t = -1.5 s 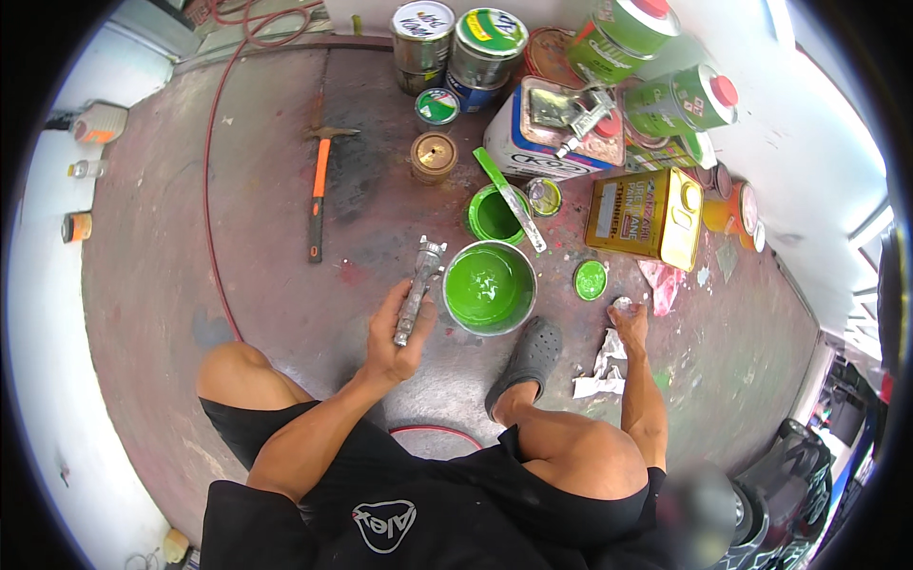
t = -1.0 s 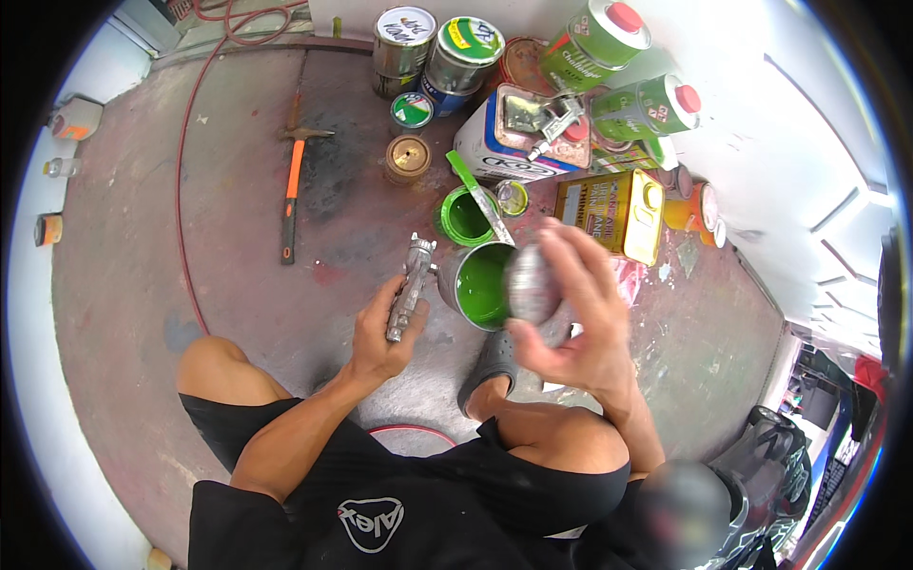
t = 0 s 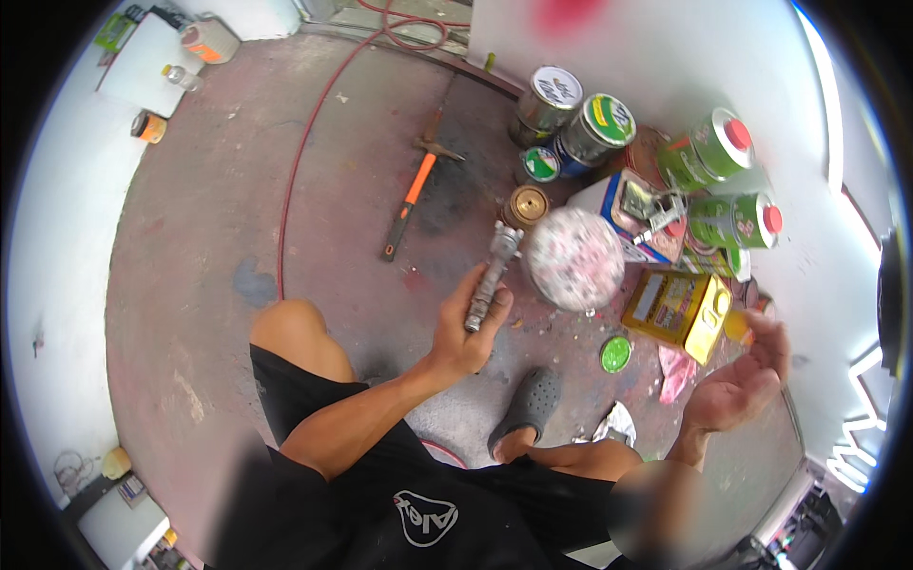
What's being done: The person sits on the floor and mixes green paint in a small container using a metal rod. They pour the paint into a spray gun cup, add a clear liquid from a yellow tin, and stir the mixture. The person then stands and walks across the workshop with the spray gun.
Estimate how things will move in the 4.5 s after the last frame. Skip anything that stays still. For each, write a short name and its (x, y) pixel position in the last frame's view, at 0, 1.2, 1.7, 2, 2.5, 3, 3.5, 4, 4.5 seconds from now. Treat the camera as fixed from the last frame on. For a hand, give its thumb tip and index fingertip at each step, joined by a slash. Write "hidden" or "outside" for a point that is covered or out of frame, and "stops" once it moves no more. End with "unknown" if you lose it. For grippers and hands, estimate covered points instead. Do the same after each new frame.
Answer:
metal spray gun with paint cup: (501, 256) outside outside outside outside hidden hidden hidden hidden
round paint-speckled cup lid: (576, 258) outside outside outside outside hidden hidden hidden hidden
red air hose with metal coupler: (292, 178) (292, 178) (292, 178) (349, 429) outside hidden hidden hidden hidden
left hand: (507, 296)/(499, 273) outside outside outside outside unknown
right hand: (768, 382)/(773, 324) (589, 401)/(586, 382) (428, 517)/(421, 500) (406, 516)/(400, 506) unknown

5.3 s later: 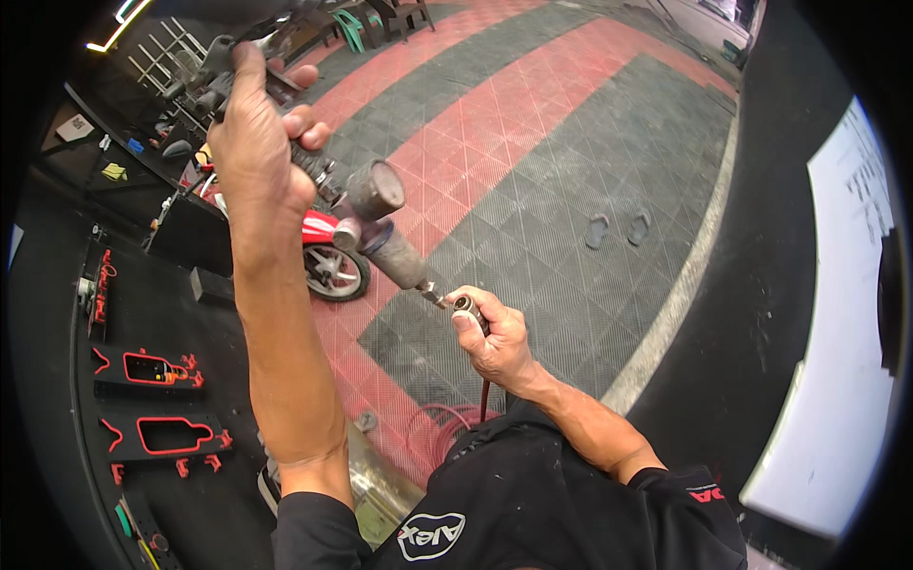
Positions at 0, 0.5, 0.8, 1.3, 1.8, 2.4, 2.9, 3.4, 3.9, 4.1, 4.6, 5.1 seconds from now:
metal spray gun with paint cup: (292, 121) (350, 2) outside outside (362, 0) outside (310, 3) (296, 13) (298, 17) (307, 19) (343, 36) (366, 49)
round paint-speckled cup lid: hidden hidden outside outside outside hidden hidden (287, 4) (295, 9) (311, 12) (354, 29) (375, 41)
red air hose with metal coupler: (485, 399) (417, 185) (414, 150) (350, 73) (367, 42) (373, 78) (375, 75) (355, 60) (314, 33) (312, 34) (317, 53) (329, 67)
left hand: (243, 45)/(280, 64) outside outside outside outside/(366, 5) (376, 95)/(377, 99) (374, 74)/(388, 77) (374, 53)/(387, 48) (341, 54)/(351, 55) (326, 56)/(333, 60) (309, 59)/(311, 64) (327, 54)/(326, 60)
right hand: (449, 321)/(448, 296) (414, 103)/(417, 91) (401, 63)/(393, 69) (363, 102)/(364, 107) (359, 11)/(359, 5) outside (305, 7)/(309, 9) (293, 16)/(297, 19) (294, 18)/(296, 21) (303, 20)/(305, 22) (338, 38)/(341, 37) (362, 51)/(366, 49)

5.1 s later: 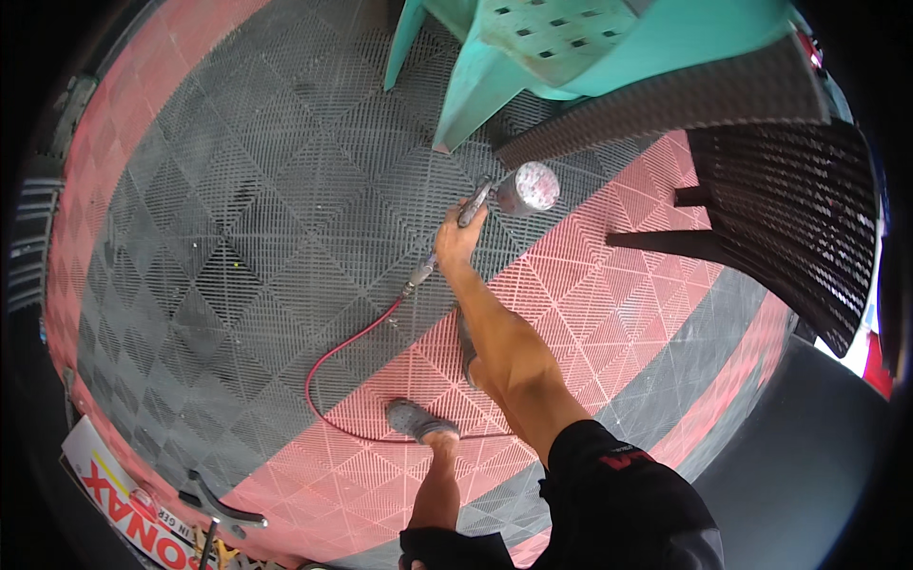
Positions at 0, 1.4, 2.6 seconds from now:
metal spray gun with paint cup: (474, 209) (474, 196) (463, 191)
round paint-speckled cup lid: (536, 185) (528, 168) (507, 150)
left hand: (414, 563)/(402, 555) (402, 503)/(377, 499) (414, 508)/(390, 504)
right hand: (453, 208)/(471, 195) (449, 198)/(461, 190) (435, 198)/(453, 191)

